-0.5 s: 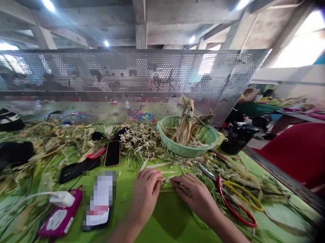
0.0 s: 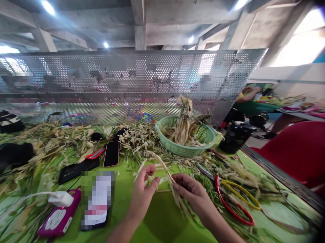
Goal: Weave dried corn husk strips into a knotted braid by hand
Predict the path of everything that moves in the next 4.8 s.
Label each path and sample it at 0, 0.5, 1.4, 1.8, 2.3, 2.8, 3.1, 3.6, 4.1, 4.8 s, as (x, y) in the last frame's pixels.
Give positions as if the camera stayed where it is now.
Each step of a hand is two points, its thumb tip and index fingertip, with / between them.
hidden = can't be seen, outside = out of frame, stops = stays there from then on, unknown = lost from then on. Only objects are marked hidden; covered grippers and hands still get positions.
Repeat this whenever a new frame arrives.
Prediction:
bundle of pale dried corn husk strips: (171, 180) (164, 183) (163, 186) (158, 180) (144, 167) (151, 174) (153, 173) (153, 173) (155, 172) (153, 176)
left hand: (158, 176)/(154, 166) (166, 181)/(168, 182) (166, 183)/(167, 187) (160, 179)/(161, 181) (149, 173)/(148, 165) (151, 185)/(152, 165) (151, 187)/(155, 172) (146, 180)/(152, 168) (146, 183)/(156, 166) (156, 176)/(158, 175)
right hand: (173, 184)/(170, 180) (170, 189)/(168, 185) (177, 180)/(176, 175) (196, 170)/(196, 165) (185, 180)/(181, 175) (193, 175)/(187, 167) (224, 199)/(216, 185) (233, 198)/(226, 185) (182, 189)/(174, 176) (158, 173)/(156, 174)

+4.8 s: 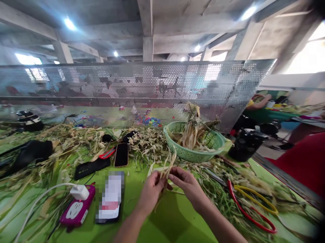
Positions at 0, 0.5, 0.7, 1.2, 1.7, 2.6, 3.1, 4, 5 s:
bundle of pale dried corn husk strips: (166, 175) (174, 181) (174, 183) (175, 183) (170, 181) (176, 182) (180, 183) (178, 186) (178, 186)
left hand: (167, 177)/(168, 177) (171, 182)/(170, 181) (173, 184)/(171, 183) (172, 181)/(174, 178) (169, 180)/(172, 180) (172, 182)/(178, 194) (174, 183)/(179, 193) (173, 181)/(173, 187) (178, 184)/(179, 187)
right hand: (169, 174)/(167, 175) (179, 173)/(179, 177) (176, 176)/(175, 178) (173, 179)/(170, 178) (174, 178)/(168, 177) (176, 177)/(169, 176) (182, 173)/(179, 176) (178, 175)/(176, 179) (178, 176)/(176, 182)

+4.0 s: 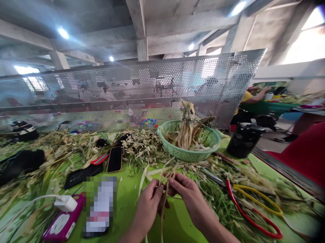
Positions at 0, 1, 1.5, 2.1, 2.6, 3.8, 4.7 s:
bundle of pale dried corn husk strips: (166, 190) (165, 190) (165, 193) (157, 201) (153, 198) (132, 193) (145, 205)
left hand: (164, 184)/(165, 191) (168, 188)/(171, 191) (168, 186)/(170, 196) (172, 183)/(176, 192) (154, 172)/(156, 181) (129, 167)/(131, 175) (147, 175)/(150, 184)
right hand: (168, 178)/(167, 182) (167, 179)/(167, 186) (168, 179)/(162, 177) (170, 179)/(173, 186) (166, 179)/(161, 173) (221, 196)/(227, 208) (204, 196)/(200, 195)

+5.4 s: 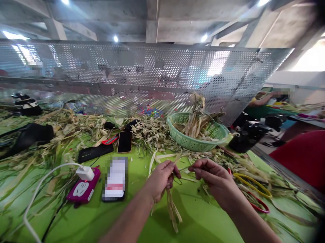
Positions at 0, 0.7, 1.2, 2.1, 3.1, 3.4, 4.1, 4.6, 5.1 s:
bundle of pale dried corn husk strips: (169, 189) (164, 181) (161, 175) (170, 186) (165, 187) (162, 191) (170, 179) (160, 183) (163, 178)
thin green husk strand: (185, 169) (177, 166) (172, 164) (178, 167) (182, 168) (173, 167) (183, 169) (174, 168) (175, 167)
left hand: (177, 162)/(178, 171) (166, 154)/(167, 161) (160, 150)/(161, 158) (178, 162)/(179, 171) (180, 166)/(183, 175) (173, 161)/(174, 168) (183, 174)/(186, 182) (173, 159)/(174, 164) (173, 161)/(174, 165)
right hand: (196, 168)/(196, 166) (199, 163)/(192, 155) (177, 164)/(178, 167) (182, 166)/(181, 168) (186, 167)/(183, 170) (181, 171)/(174, 169) (187, 167)/(183, 169) (180, 171)/(176, 174) (179, 179)/(185, 189)

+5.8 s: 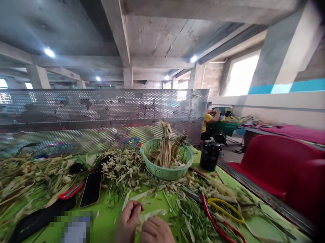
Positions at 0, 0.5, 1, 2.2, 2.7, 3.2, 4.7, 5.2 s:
bundle of pale dried corn husk strips: (139, 223) (131, 213) (133, 223) (137, 228) (135, 231) (136, 231) (138, 235) (140, 239)
thin green husk strand: (144, 202) (149, 195) (139, 207) (144, 214) stops
left hand: (141, 203)/(141, 210) (126, 199)/(129, 202) (137, 207)/(141, 208) (141, 213)/(140, 217) (140, 207)/(140, 215) (142, 207)/(141, 213) (141, 214)/(139, 211) (140, 213)/(144, 212)
right hand: (135, 232)/(142, 242) (164, 197)/(162, 191) (139, 214)/(139, 210) (148, 209)/(145, 202) (143, 208)/(147, 215) (146, 213)/(150, 218) (148, 214)/(145, 214) (150, 217)/(147, 218)

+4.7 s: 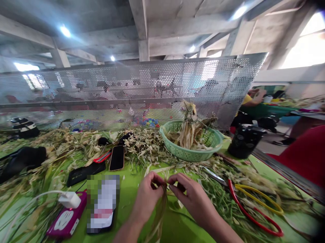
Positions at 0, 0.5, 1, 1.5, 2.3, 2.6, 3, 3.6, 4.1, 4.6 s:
bundle of pale dried corn husk strips: (163, 201) (164, 205) (165, 204) (167, 201) (165, 196) (163, 198) (162, 201) (171, 203) stops
left hand: (165, 186)/(163, 183) (164, 185)/(168, 184) (164, 184)/(170, 185) (164, 184)/(168, 185) (161, 179)/(160, 182) (162, 176)/(162, 183) (163, 179)/(162, 185) (168, 188)/(169, 187) (170, 191)/(171, 189) (169, 184)/(164, 182)
right hand: (172, 187)/(169, 186) (174, 189)/(171, 190) (171, 184)/(168, 183) (174, 182)/(174, 183) (175, 180)/(177, 184) (174, 182)/(178, 187) (171, 183)/(173, 188) (172, 180)/(174, 184) (172, 179)/(174, 183) (169, 185)/(168, 188)

